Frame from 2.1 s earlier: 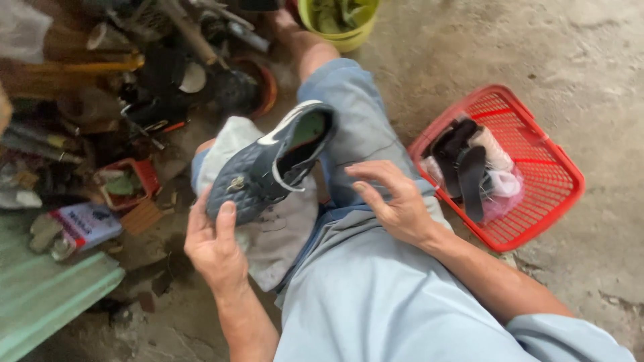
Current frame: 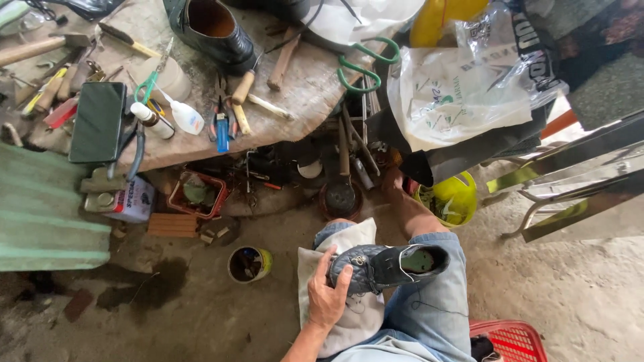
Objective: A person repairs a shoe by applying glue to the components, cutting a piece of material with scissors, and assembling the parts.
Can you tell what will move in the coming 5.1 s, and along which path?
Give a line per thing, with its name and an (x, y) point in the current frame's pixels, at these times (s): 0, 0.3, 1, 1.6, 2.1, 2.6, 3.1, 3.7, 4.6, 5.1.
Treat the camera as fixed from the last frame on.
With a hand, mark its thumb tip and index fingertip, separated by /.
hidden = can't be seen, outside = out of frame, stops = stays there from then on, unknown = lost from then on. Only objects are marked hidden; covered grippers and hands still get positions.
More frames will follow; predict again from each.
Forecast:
black sneaker with white swoosh: (387, 267) (384, 271) (382, 268) (407, 282) (428, 299) (437, 304) (439, 302) (439, 296) (429, 293) (463, 310)
left hand: (348, 268)/(336, 247) (347, 271)/(335, 250) (345, 267)/(337, 251) (370, 289)/(358, 256) (387, 309)/(384, 278) (403, 313)/(406, 287) (409, 312)/(412, 285) (418, 305)/(413, 272) (399, 302)/(396, 273) (371, 286)/(371, 254)

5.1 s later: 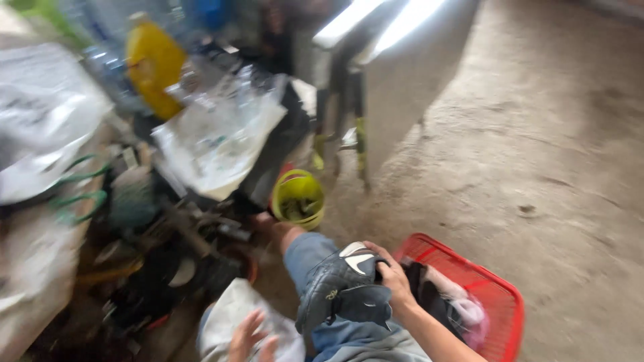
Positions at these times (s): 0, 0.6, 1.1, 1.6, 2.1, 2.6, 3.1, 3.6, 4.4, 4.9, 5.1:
black sneaker with white swoosh: (342, 287) (384, 247) (397, 229) (459, 276) (520, 306) (510, 293) (510, 293) hidden hidden hidden hidden
white plastic bag with green print: (219, 141) (219, 141) (219, 141) (219, 141) (219, 141) (219, 141) (219, 141) (219, 141) (239, 133) (238, 128) (249, 122)
left hand: (272, 338)/(251, 314) (263, 330)/(253, 322) (253, 336)/(248, 329) (257, 329)/(253, 326) (258, 325)/(251, 323) (259, 329)/(258, 325) (231, 352)/(230, 347) outside outside outside outside
right hand: (375, 264)/(364, 245) (401, 262)/(392, 256) (412, 261)/(404, 261) (466, 312)/(458, 312) (542, 338)/(531, 346) (517, 318)/(537, 315) (282, 222)/(282, 208) (225, 186)/(189, 183) (271, 121)/(258, 113) (217, 155)/(201, 134) (239, 137)/(235, 111)

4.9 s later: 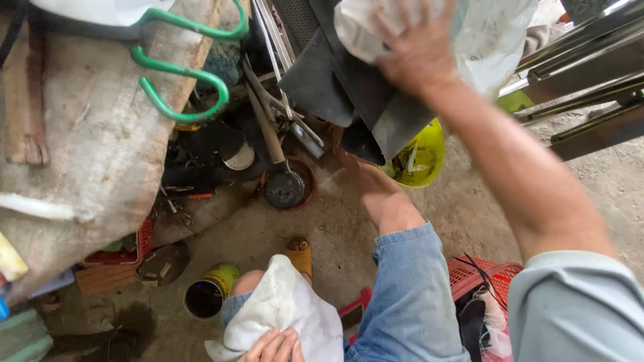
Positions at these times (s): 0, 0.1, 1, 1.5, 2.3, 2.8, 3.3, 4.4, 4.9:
white plastic bag with green print: (438, 35) (440, 22) (484, 30) (507, 109) stops
large triangular black rubber sheet: (364, 85) (364, 85) (364, 85) (364, 85) (361, 50) (365, 48) hidden (355, 266) outside
left hand: (293, 334)/(294, 335) (299, 342)/(294, 337) (306, 347)/(298, 339) (290, 331)/(286, 326) (290, 340)/(290, 335) (290, 337)/(289, 331) (292, 334)/(292, 327) (315, 256)/(328, 255) outside/(449, 340)
right hand: (372, 58)/(370, 9) (407, 37)/outside (487, 24)/(508, 11) (412, 82)/(431, 61) (417, 66)/(422, 63) (426, 43)/(423, 48) unknown

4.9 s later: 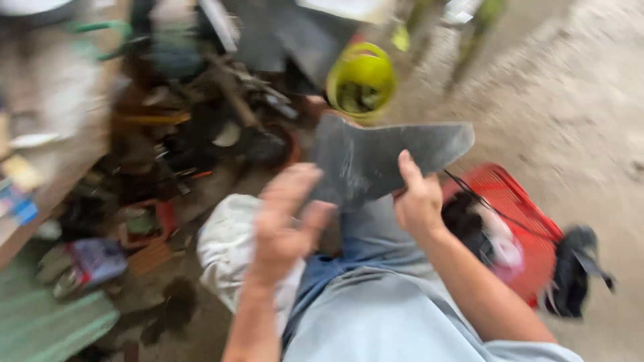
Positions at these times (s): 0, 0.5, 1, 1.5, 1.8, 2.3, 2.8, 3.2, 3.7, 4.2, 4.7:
large triangular black rubber sheet: (380, 161) (392, 166) (393, 166) (395, 167) (394, 167) (392, 171) (402, 168) (402, 162) (404, 169) stops
large green-handled scissors: (99, 35) (99, 35) (99, 35) (84, 23) (83, 98) (102, 123) (316, 272) (387, 276) (412, 255) stops
left hand: (329, 204)/(318, 175) (211, 172)/(207, 160) (70, 39)/(73, 31) (102, 52)/(72, 18) (88, 129)/(80, 127) (124, 149)/(126, 159) (336, 280)/(334, 264) (402, 311)/(409, 285) (425, 289)/(434, 254) (421, 288)/(433, 252) (422, 283)/(432, 259)
right hand: (403, 152)/(402, 144) (455, 170)/(455, 168) (465, 181)/(467, 200) (467, 184)/(468, 196) (465, 182)/(466, 193) (460, 188)/(457, 197) (467, 183)/(460, 181) (464, 151)/(456, 153) (465, 176)/(462, 181) (464, 183)/(460, 188) (466, 185)/(458, 190)

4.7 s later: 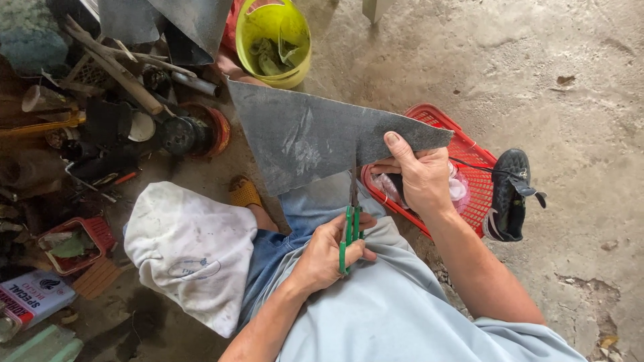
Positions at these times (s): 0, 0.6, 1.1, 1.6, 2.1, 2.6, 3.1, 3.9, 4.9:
large triangular black rubber sheet: (312, 133) (309, 135) (310, 136) (311, 132) (307, 132) (306, 134) (307, 133) (299, 134) (265, 170)
small black rubber piece: hidden hidden hidden hidden hidden hidden hidden (443, 157) (236, 115)
large green-handled scissors: (351, 216) (352, 210) (352, 207) (356, 201) (357, 194) (361, 188) (365, 184) (371, 193) (137, 285)
left hand: (363, 246)/(370, 218) (363, 248)/(372, 208) (366, 244)/(374, 207) (364, 237)/(373, 203) (364, 229)/(375, 198) (366, 226)/(377, 192) (367, 219)/(376, 191) (379, 218)/(391, 198) (174, 275)/(168, 264)
right hand: (387, 137)/(382, 143) (366, 159)/(364, 166) (363, 157)/(364, 167) (373, 163)/(371, 164) (382, 161)/(380, 156) (392, 150)/(392, 154) (403, 148)/(401, 153) (433, 150)/(436, 147) (230, 133)/(232, 131)

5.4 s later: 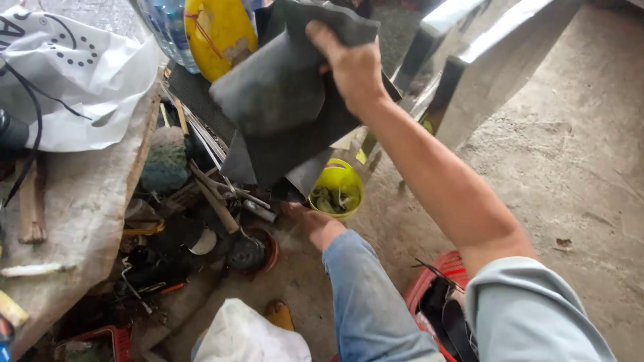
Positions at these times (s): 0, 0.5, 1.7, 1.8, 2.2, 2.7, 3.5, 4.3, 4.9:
large triangular black rubber sheet: (277, 88) (282, 126) (300, 118) (300, 118) (300, 118) (300, 118) (300, 118) hidden hidden
small black rubber piece: (342, 25) (304, 112) (363, 283) (359, 282) (350, 277) (352, 273) (353, 269) (417, 280) (410, 288)
large green-handled scissors: outside outside (217, 346) (189, 330) (91, 190) (96, 177) (96, 177) hidden hidden
black leather loafer with brown lining: (10, 131) (10, 131) (10, 131) (10, 131) (10, 131) (10, 131) outside (369, 289) (371, 283)
right hand: (311, 26)/(320, 22) (300, 116)/(298, 110) (352, 280)/(372, 291) (359, 281)/(377, 280) (350, 276)/(364, 280) (351, 270)/(363, 271) (354, 268)/(361, 272) (414, 284)/(415, 294) (410, 293)/(402, 280)

